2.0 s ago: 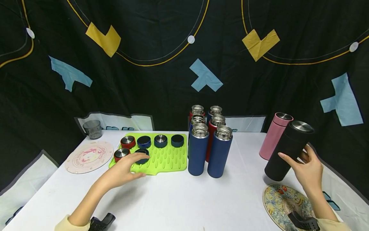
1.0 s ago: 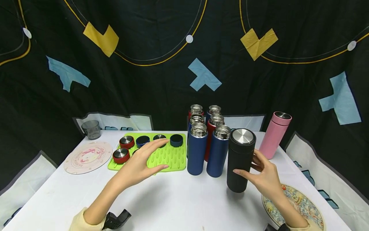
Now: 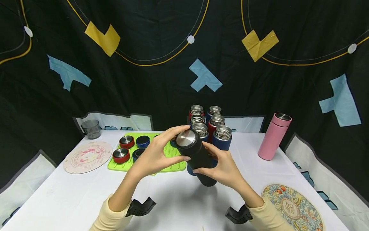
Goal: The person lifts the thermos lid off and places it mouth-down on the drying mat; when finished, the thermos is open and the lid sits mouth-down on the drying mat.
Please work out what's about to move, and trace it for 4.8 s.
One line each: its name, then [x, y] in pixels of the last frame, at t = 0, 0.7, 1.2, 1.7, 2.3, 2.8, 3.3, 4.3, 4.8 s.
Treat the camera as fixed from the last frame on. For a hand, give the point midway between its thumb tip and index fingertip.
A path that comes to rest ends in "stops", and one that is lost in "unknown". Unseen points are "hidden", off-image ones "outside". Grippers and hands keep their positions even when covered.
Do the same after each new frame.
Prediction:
black thermos body: [201, 163] [203, 173] [209, 171] [211, 170] [213, 168] [214, 168] [213, 164] [215, 166] [217, 168]
black thermos lid with steel top: [188, 141] [181, 157] [182, 155] [182, 154] [182, 155] [183, 156] [182, 153] [183, 155] [185, 157]
left hand: [184, 144] [182, 160] [183, 157] [183, 154] [183, 155] [182, 156] [181, 148] [182, 154] [183, 157]
right hand: [191, 157] [191, 167] [195, 163] [195, 163] [195, 163] [196, 164] [196, 162] [198, 163] [200, 165]

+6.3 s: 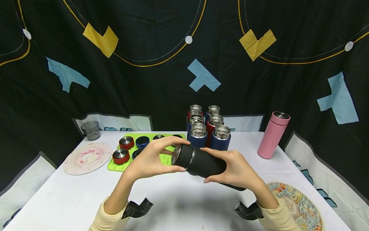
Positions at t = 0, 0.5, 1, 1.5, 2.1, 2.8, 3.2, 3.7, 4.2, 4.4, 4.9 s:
black thermos body: [217, 169] [216, 169] [218, 171] [216, 166] [213, 163] [223, 155] [241, 142] [251, 133] [243, 125] [240, 125] [233, 127]
black thermos lid with steel top: [183, 156] [182, 157] [183, 157] [182, 154] [180, 148] [172, 141] [167, 143] [162, 150] [162, 153] stops
left hand: [182, 156] [182, 158] [182, 158] [182, 155] [178, 148] [172, 141] [166, 143] [162, 149] [161, 152] stops
right hand: [197, 165] [198, 165] [199, 166] [198, 164] [200, 161] [213, 150] [234, 136] [246, 125] [240, 118] [237, 118] [229, 122]

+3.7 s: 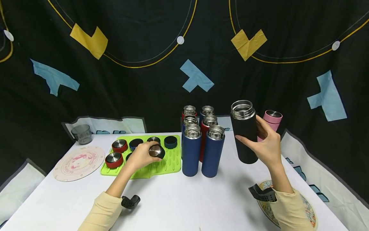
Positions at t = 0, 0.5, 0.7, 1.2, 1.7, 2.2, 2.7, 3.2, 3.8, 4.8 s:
black thermos body: [245, 133] [236, 125] [233, 125] [226, 127] [223, 129] stops
black thermos lid with steel top: [156, 152] [156, 156] [156, 156] [156, 155] [155, 156] [155, 160] stops
pink thermos body: [265, 131] [265, 131] [265, 131] [265, 131] [265, 131] [265, 131] [265, 131] [265, 131] [264, 140] [252, 156]
pink thermos lid with steel top: [273, 117] [273, 117] [273, 117] [273, 117] [273, 117] [273, 117] [273, 117] [273, 117] [273, 118] [255, 121]
left hand: [156, 151] [156, 155] [155, 155] [155, 155] [153, 153] [152, 155] [150, 155] [152, 155] [155, 155] [166, 152]
right hand: [240, 125] [234, 118] [230, 118] [223, 122] [220, 124] [226, 126] [261, 123] [266, 130] [262, 130] [250, 139]

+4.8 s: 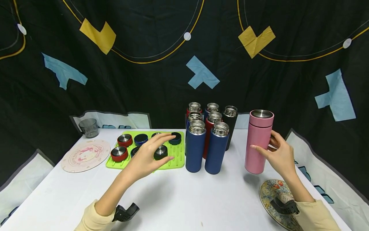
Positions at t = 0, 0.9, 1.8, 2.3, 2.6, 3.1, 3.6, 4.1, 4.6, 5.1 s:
pink thermos body: [258, 148] [225, 171] [215, 175] [212, 167] [211, 162] [215, 168] [214, 166] [212, 160] [214, 164] [213, 160]
pink thermos lid with steel top: [261, 118] [208, 150] [186, 165] [181, 157] [182, 152] [182, 159] [182, 158] [183, 151] [184, 156] [183, 152]
left hand: [170, 147] [196, 151] [186, 167] [182, 159] [182, 153] [182, 161] [181, 160] [182, 151] [182, 159] [181, 152]
right hand: [255, 137] [215, 165] [201, 171] [197, 164] [197, 160] [199, 167] [198, 164] [199, 158] [200, 163] [199, 159]

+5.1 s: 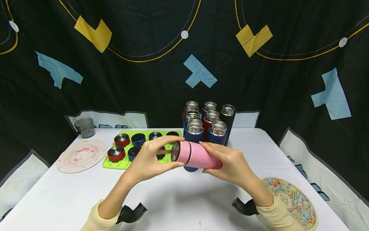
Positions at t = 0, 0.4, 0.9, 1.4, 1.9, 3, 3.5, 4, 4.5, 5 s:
pink thermos body: [210, 160] [211, 161] [211, 165] [210, 163] [211, 163] [212, 162] [232, 153] [246, 145] [244, 140] [235, 141]
pink thermos lid with steel top: [180, 152] [181, 153] [181, 157] [180, 154] [181, 155] [178, 151] [166, 145] [169, 144] [173, 147] [174, 150]
left hand: [179, 152] [179, 152] [180, 159] [179, 154] [179, 154] [175, 149] [163, 144] [168, 143] [172, 146] [173, 148]
right hand: [197, 158] [197, 160] [196, 164] [197, 162] [198, 162] [201, 162] [226, 155] [241, 142] [240, 135] [233, 135]

